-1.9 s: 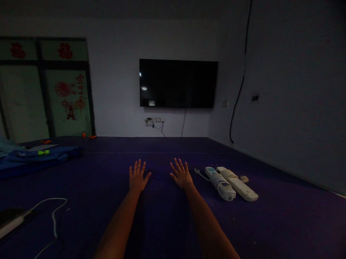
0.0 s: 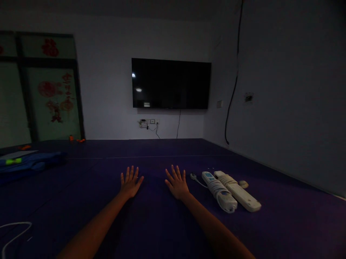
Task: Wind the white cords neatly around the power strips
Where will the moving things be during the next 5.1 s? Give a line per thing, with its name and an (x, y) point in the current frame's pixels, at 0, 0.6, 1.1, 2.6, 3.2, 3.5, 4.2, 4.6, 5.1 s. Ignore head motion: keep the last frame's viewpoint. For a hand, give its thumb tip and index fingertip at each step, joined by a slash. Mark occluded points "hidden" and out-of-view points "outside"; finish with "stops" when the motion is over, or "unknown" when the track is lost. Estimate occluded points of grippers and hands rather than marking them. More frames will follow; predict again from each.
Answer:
white power strip with blue sockets and wound cord: (217, 190) (217, 190) (217, 190) (217, 190) (217, 190) (217, 190) (215, 188) (206, 175) (169, 168)
left hand: (143, 178)/(138, 168) (147, 180)/(144, 173) (148, 186)/(146, 182) (148, 186)/(146, 182) (148, 186)/(146, 182) (148, 186)/(146, 182) (148, 187)/(147, 182) (149, 187)/(147, 182) (152, 177)/(155, 173)
right hand: (165, 182)/(166, 170) (167, 179)/(168, 172) (167, 184)/(167, 184) (168, 186)/(168, 183) (206, 174)/(210, 175) (208, 180)/(214, 179) (212, 188)/(211, 186) (200, 175)/(204, 169) (166, 168)/(172, 157)

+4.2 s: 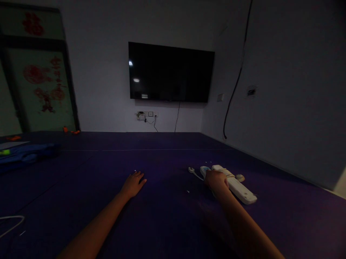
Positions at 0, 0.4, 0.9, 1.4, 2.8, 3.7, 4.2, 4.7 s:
white power strip with blue sockets and wound cord: (213, 181) (205, 170) (168, 162) (146, 177) (140, 181) (140, 183) (140, 185) (142, 187)
left hand: (146, 180)/(145, 175) (147, 180)/(145, 176) (151, 171)/(153, 167) (141, 172)/(153, 174) (138, 176)/(147, 181) (138, 176)/(145, 183) (140, 174)/(145, 180) (143, 178)/(147, 183)
right hand: (209, 181)/(209, 179) (198, 169)/(202, 163) (165, 162)/(171, 151) (145, 174)/(148, 165) (145, 181)/(144, 178) (153, 174)/(153, 181) (154, 175)/(152, 175) (154, 181)/(150, 182)

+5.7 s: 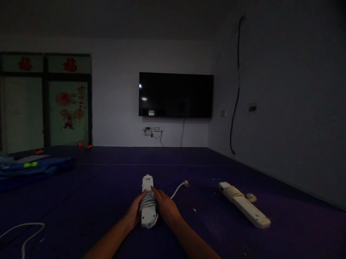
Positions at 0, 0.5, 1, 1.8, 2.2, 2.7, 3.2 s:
right hand: (160, 201)/(151, 189) (160, 200)/(155, 191) (159, 199)/(155, 193) (162, 199)/(156, 195) (162, 198)/(157, 196) stops

